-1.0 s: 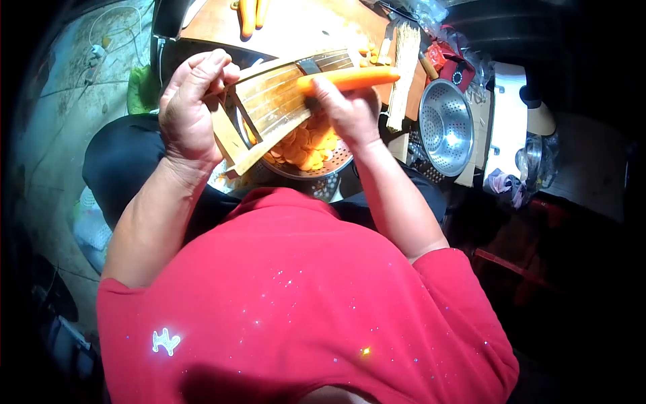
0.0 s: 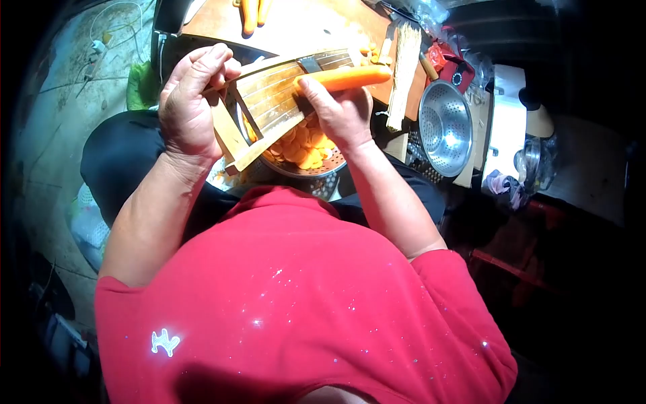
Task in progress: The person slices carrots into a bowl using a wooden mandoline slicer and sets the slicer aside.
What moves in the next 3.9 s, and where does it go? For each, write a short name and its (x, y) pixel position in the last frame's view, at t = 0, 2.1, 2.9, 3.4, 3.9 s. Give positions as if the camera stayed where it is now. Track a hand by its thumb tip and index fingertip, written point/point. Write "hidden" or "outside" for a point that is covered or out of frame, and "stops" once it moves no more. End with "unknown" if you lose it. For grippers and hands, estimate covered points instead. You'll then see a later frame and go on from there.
right hand: (308, 84)/(316, 78) (320, 75)/(327, 67) (323, 73)/(331, 68) (342, 64)/(347, 61) (326, 74)/(333, 73)

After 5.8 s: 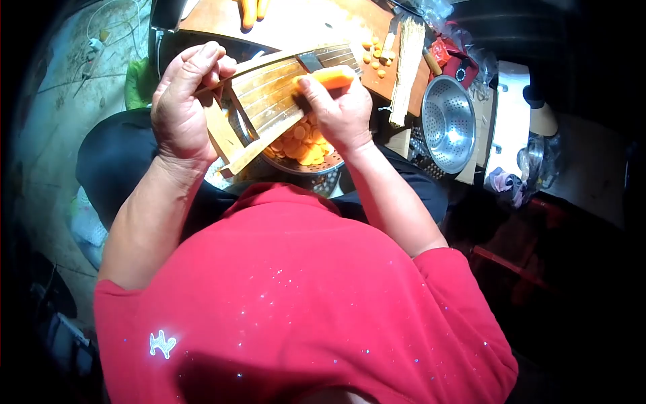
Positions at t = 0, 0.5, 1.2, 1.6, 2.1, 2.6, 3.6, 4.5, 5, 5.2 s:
peeled carrot: (326, 80) (346, 65) (336, 67) (338, 66) (314, 80) (341, 66) (320, 77) (308, 85) (315, 73) (310, 80)
right hand: (311, 77)/(321, 77) (347, 62)/(350, 62) (335, 63)/(339, 61) (337, 63)/(343, 61) (317, 75)/(327, 68) (332, 63)/(335, 65) (311, 73)/(322, 74) (316, 82)/(320, 74) (325, 71)/(327, 71) (319, 76)/(322, 78)

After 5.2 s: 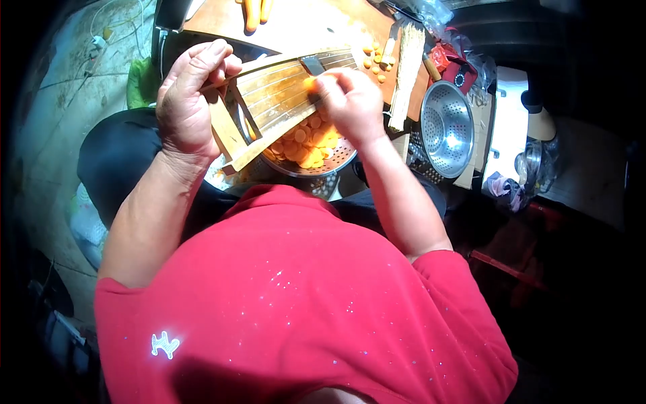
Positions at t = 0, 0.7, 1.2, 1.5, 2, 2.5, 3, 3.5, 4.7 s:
wooden mandoline slicer: (278, 95) (277, 96) (276, 95) (277, 94) (277, 94) (276, 94) (277, 93) (277, 94) (288, 60)
peeled carrot: (312, 84) (323, 76) (323, 74) (330, 72) (332, 72) (306, 85) (310, 83) (312, 82) hidden
right hand: (321, 80)/(324, 82) (326, 70)/(336, 81) (331, 67)/(336, 80) (340, 66)/(337, 72) (335, 69)/(336, 74) (317, 81)/(320, 80) (320, 80)/(322, 82) (321, 80)/(324, 82) (331, 20)/(334, 17)

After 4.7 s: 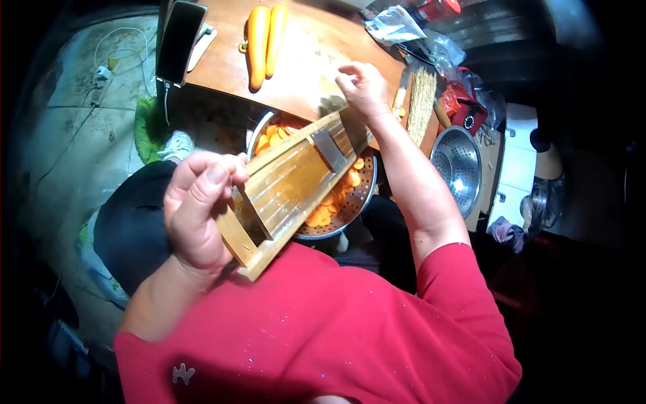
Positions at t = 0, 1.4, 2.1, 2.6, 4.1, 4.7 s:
wooden mandoline slicer: (293, 184) (298, 210) (295, 209) (299, 210) (294, 212) (290, 210)
peeled carrot: (276, 39) (367, 119) (374, 119) (387, 118) (377, 122) (347, 143)
right hand: (340, 78)/(343, 73) (401, 159)/(395, 141) (361, 149)/(362, 142) (367, 140)/(371, 132) (347, 150)/(347, 141) (320, 186)/(325, 166)

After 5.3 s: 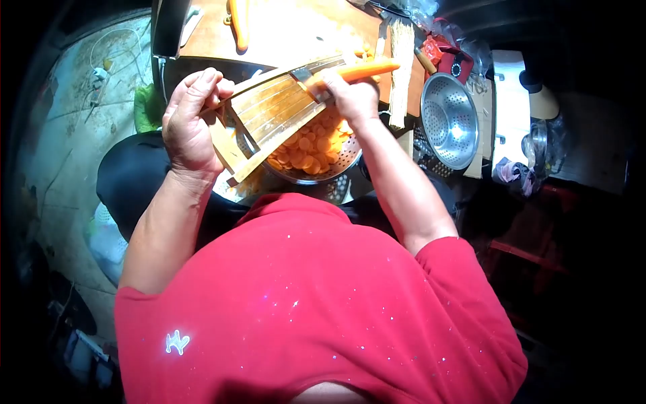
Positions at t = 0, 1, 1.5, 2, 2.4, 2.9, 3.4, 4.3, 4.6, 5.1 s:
peeled carrot: (352, 73) (355, 71) (344, 75) (354, 72) (345, 75) (323, 92) (351, 72) stops
right hand: (322, 76)/(326, 74) (336, 72)/(343, 64) (325, 79)/(331, 75) (331, 73)/(335, 74) (322, 81)/(326, 78) (302, 95)/(308, 87) (321, 79)/(323, 76) (323, 75)/(331, 78) (341, 69)/(346, 66) (333, 72)/(337, 72)

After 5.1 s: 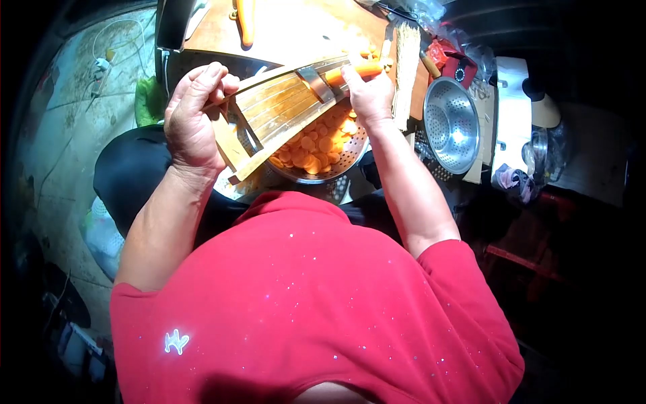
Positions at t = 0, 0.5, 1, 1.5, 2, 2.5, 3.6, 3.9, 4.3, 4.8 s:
peeled carrot: (354, 72) (331, 88) (334, 85) (351, 76) (322, 94) (347, 79) (331, 80) (313, 98) (317, 96) (342, 78)
right hand: (340, 72)/(344, 72) (324, 85)/(329, 83) (319, 88)/(328, 83) (333, 74)/(334, 72) (308, 94)/(316, 88) (340, 76)/(348, 70) (325, 79)/(340, 68) (311, 93)/(327, 83) (313, 91)/(328, 86) (330, 72)/(345, 68)

